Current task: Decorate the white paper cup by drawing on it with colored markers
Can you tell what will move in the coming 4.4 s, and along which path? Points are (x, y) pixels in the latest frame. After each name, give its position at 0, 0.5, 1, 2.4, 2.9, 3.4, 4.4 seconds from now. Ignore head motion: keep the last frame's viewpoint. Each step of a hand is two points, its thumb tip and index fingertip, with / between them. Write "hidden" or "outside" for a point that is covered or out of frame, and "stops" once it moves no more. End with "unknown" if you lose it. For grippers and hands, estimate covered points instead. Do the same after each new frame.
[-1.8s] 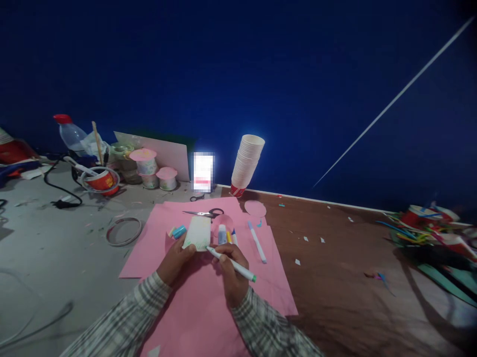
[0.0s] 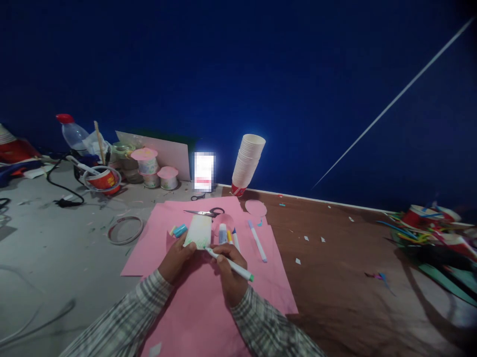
white marker with green end: (230, 264) (230, 262) (229, 260) (232, 259) (231, 262) (238, 253) (227, 267)
right hand: (220, 256)/(214, 253) (221, 254)/(215, 251) (220, 253)/(214, 249) (222, 252)/(217, 248) (221, 254)/(215, 252) (232, 248)/(230, 231) (217, 263)/(212, 245)

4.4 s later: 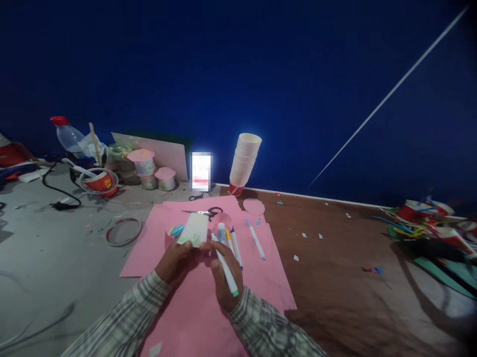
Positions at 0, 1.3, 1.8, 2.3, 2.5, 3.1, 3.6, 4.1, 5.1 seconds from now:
white marker with green end: (225, 266) (229, 258) stops
right hand: (215, 261)/(209, 244) (222, 253)/(216, 247) stops

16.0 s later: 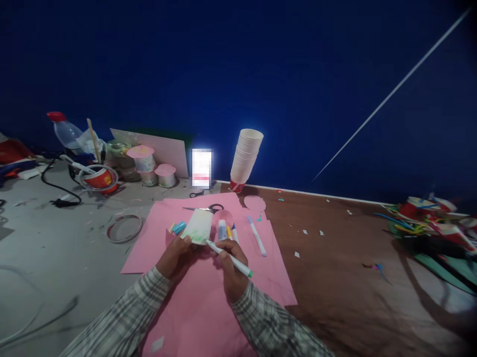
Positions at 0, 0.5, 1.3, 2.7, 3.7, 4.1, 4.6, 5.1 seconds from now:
right hand: (222, 251)/(216, 248) (221, 254)/(214, 250) (223, 252)/(216, 249) (221, 255)/(214, 251) (229, 248)/(223, 238) (229, 249)/(223, 234) (216, 258)/(210, 241) (216, 259)/(212, 241)

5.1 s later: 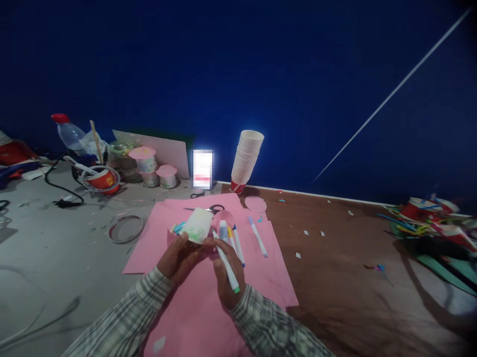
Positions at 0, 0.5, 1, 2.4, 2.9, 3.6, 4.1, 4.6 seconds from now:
white paper cup with green drawing: (198, 226) (207, 237) (217, 242) (206, 232) stops
white marker with green end: (227, 264) (240, 248) (243, 244) (246, 239) (241, 240) (236, 241) (241, 239) (236, 241)
left hand: (186, 231)/(200, 224) (191, 240)/(210, 233) (208, 258)/(212, 234) (210, 252)/(202, 226) stops
right hand: (217, 259)/(213, 241) (230, 243)/(236, 228) (229, 240)/(239, 225) (234, 239)/(231, 237) (229, 239)/(226, 241) (224, 242)/(222, 245) stops

